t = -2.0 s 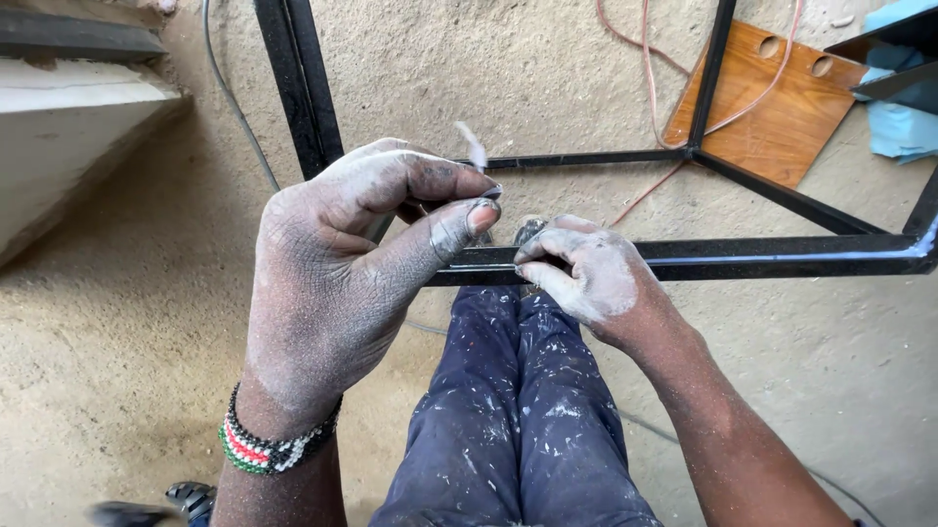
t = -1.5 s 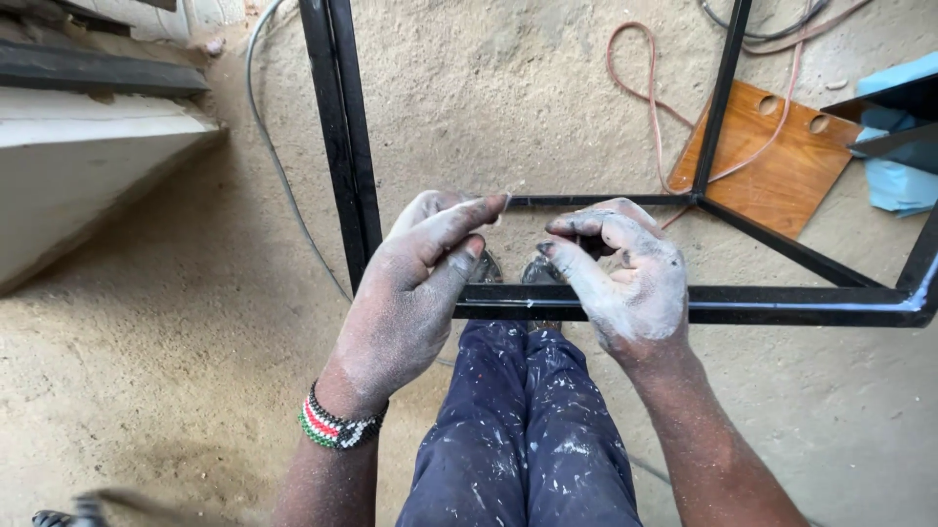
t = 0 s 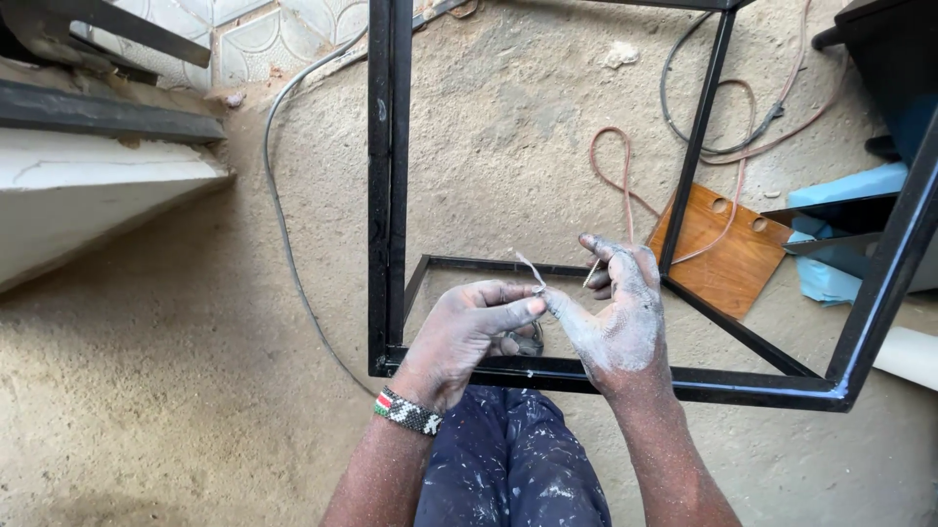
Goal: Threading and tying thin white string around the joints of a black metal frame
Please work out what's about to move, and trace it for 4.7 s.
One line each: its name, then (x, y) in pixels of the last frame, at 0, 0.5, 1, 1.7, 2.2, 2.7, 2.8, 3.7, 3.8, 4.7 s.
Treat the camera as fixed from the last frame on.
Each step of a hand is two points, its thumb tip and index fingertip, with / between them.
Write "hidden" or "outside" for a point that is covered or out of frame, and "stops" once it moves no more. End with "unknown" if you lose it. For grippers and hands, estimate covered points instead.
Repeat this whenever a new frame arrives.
thin small pick stick: (591, 274) (605, 294) (602, 299) (585, 295) (530, 320) (360, 339) (309, 341) (207, 327) (212, 327) (247, 335)
short white string strip: (531, 269) (511, 223) (492, 171) (489, 187) (420, 252) (169, 284) (54, 178) hidden hidden hidden
left hand: (538, 305)/(536, 303) (516, 261)/(523, 242) (531, 256)/(491, 187) (520, 246)/(485, 194) (413, 273)/(424, 250) (137, 262)/(147, 245) (134, 248)/(133, 218) (215, 255)/(155, 176) (218, 234)/(154, 179) (220, 247)/(192, 192)
right hand: (535, 296)/(587, 239) (572, 314)/(596, 268) (585, 313)/(592, 280) (578, 314)/(582, 282) (529, 340)/(524, 305) (359, 363)/(359, 322) (309, 366)/(310, 326) (202, 351)/(207, 310) (207, 351)/(211, 312) (255, 351)/(264, 335)

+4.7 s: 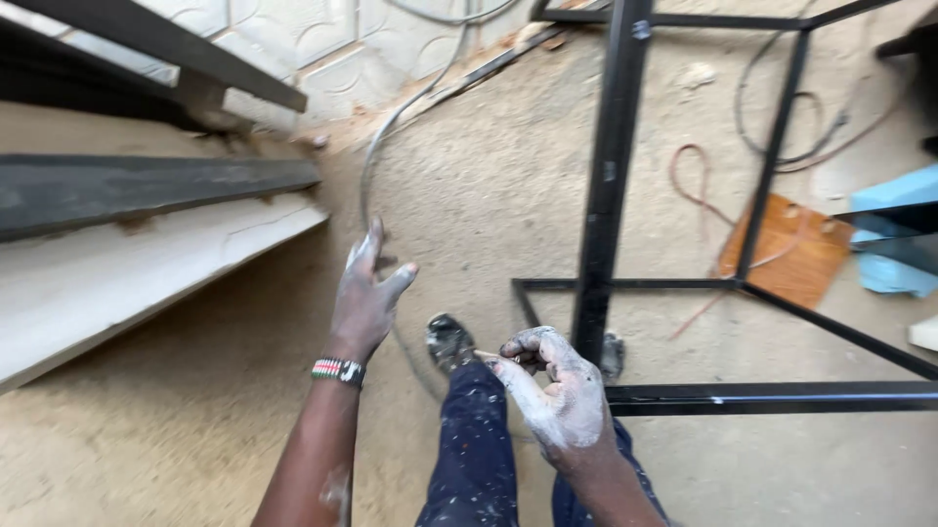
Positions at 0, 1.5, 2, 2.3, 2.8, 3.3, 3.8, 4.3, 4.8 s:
thin small pick stick: (488, 356) (754, 431) hidden hidden hidden outside outside outside outside
left hand: (412, 271)/(377, 219) (714, 400)/(696, 371) (727, 447)/(738, 428) (857, 499)/(818, 429) (838, 438)/(792, 390) outside outside outside outside
right hand: (499, 371)/(505, 355) (761, 452)/(740, 405) (804, 385)/(767, 365) (795, 354)/(790, 333) outside outside outside outside outside

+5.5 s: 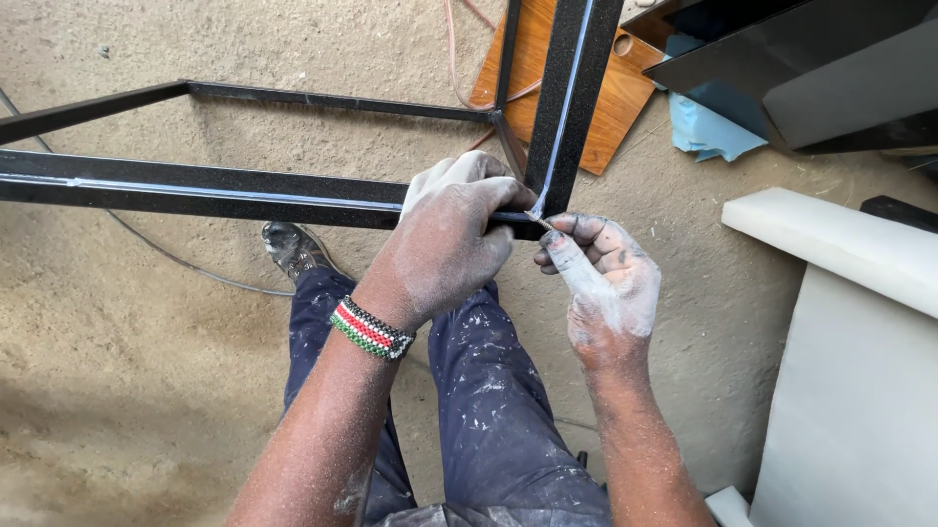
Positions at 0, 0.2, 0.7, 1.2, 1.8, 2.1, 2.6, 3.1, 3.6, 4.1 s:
thin small pick stick: (544, 224) (561, 216) (580, 220) (562, 219) (549, 212) (547, 203) (548, 200) (589, 192) (562, 224) (593, 250)
long white string strip: (344, 203) (344, 203) (344, 203) (344, 203) (344, 203) (519, 207) (520, 205) (507, 180) (464, 149) (468, 107)
left hand: (507, 237)/(523, 213) (535, 236)/(534, 215) (503, 196)/(508, 157) (447, 174)/(441, 121) (447, 182)/(447, 132) (475, 217)/(488, 176) (499, 229)/(504, 210) (491, 213)/(489, 196) (460, 185)/(455, 168) (472, 148)/(464, 120)
right hand: (552, 235)/(557, 228) (558, 221)/(567, 210) (596, 242)/(610, 231) (591, 224)/(583, 213) (571, 214)/(565, 206) (565, 204)/(563, 200) (570, 208)/(570, 196) (613, 207)/(622, 196) (586, 251)/(591, 232) (599, 268)/(585, 250)

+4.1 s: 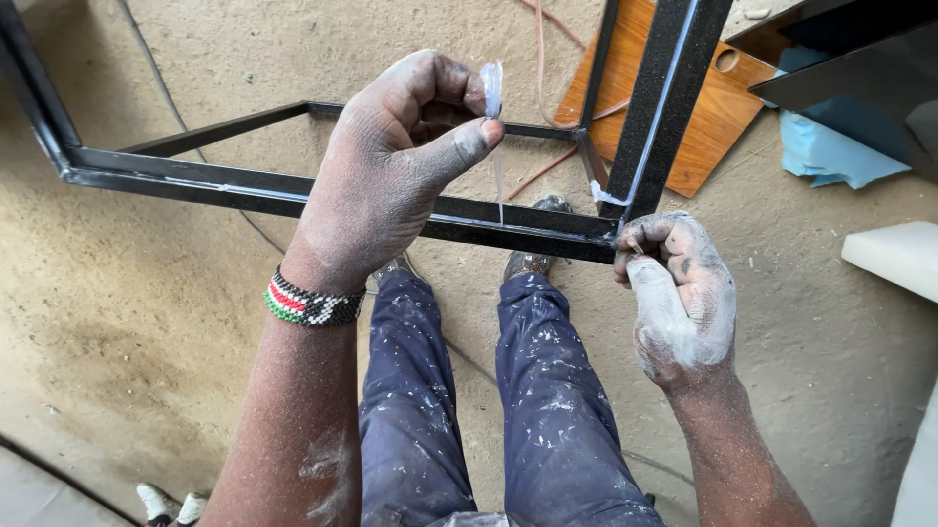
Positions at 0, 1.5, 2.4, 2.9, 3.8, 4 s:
thin small pick stick: (635, 246) hidden hidden hidden (586, 67) (652, 66)
long white string strip: (492, 100) (408, 151) (399, 74) (329, 151) (450, 25) (499, 13)
left hand: (492, 137)/(483, 111) (431, 223)/(444, 186) (375, 178)/(375, 172) (298, 130)/(294, 121) (382, 205)/(387, 197) (391, 219)/(392, 202)
right hand: (642, 266)/(625, 246) (459, 167)/(463, 137) (460, 141)/(464, 102) (393, 204)/(406, 199) (515, 56)/(540, 30) (547, 48)/(567, 26)

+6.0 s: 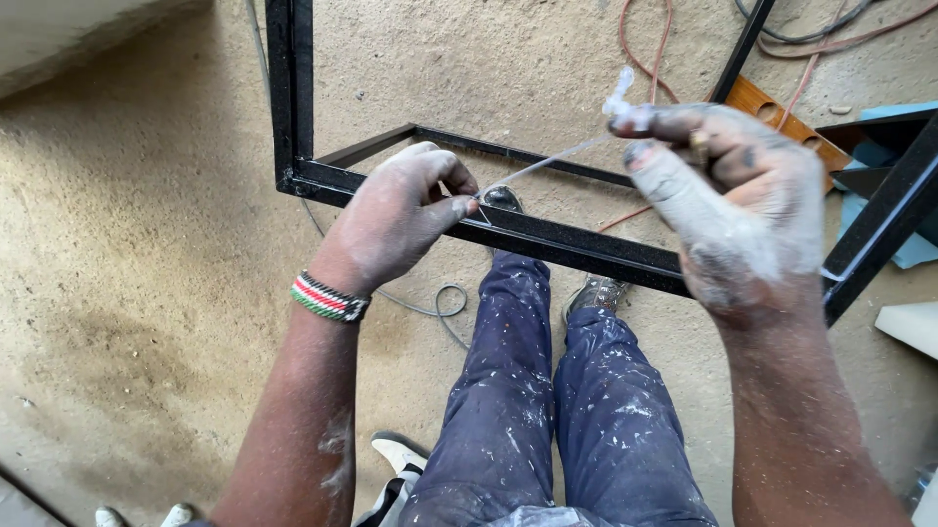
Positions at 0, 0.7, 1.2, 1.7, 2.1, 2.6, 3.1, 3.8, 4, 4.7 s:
thin small pick stick: (699, 146) (549, 165) (620, 114) (690, 91) (681, 108) (672, 123) (666, 135) (656, 100) (654, 83) (653, 112)
long white string strip: (619, 114) (498, 171) (549, 115) (594, 83) (559, 112) (483, 160) (624, 112) (605, 88) (638, 89) (656, 62)
left hand: (468, 203)/(464, 201) (440, 193)/(447, 136) (473, 225)/(470, 220) (477, 233)/(474, 227) (437, 198)/(436, 194) (442, 184)/(447, 147) (449, 169)/(436, 112) (516, 180)/(510, 141) (509, 178)/(505, 143) (503, 181)/(506, 148)
right hand: (640, 164)/(635, 128) (513, 198)/(503, 182) (551, 147)/(555, 119) (600, 115)/(618, 92) (572, 167)/(565, 143) (495, 190)/(487, 176) (623, 141)/(631, 132) (601, 115)/(618, 113) (582, 122)/(641, 74) (572, 147)/(653, 61)

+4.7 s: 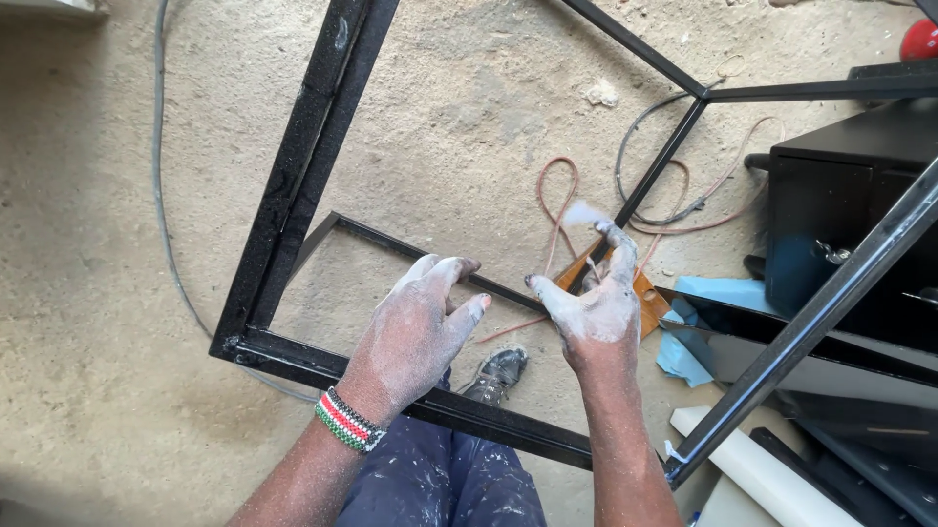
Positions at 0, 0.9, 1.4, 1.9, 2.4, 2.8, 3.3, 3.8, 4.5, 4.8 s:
thin small pick stick: (594, 269) hidden hidden (585, 313) (539, 320) (460, 284) (198, 135) (298, 182) hidden hidden
long white string strip: (583, 215) hidden hidden (486, 219) (432, 209) (256, 125) outside stops
left hand: (479, 307)/(476, 269) (514, 297)/(535, 261) (499, 270)/(505, 192) (489, 250)/(484, 195) (409, 245)/(407, 202) (175, 97)/(156, 55) outside (223, 119)/(253, 107) (586, 452)/(575, 399) (654, 445)/(641, 409)
right hand: (528, 279)/(596, 227) (537, 301)/(524, 280) (579, 295)/(577, 270) (553, 301)/(557, 277) (515, 318)/(504, 294) (428, 281)/(423, 266) (146, 133)/(160, 75) (298, 209)/(301, 173) (543, 448)/(552, 436) (593, 472)/(602, 467)

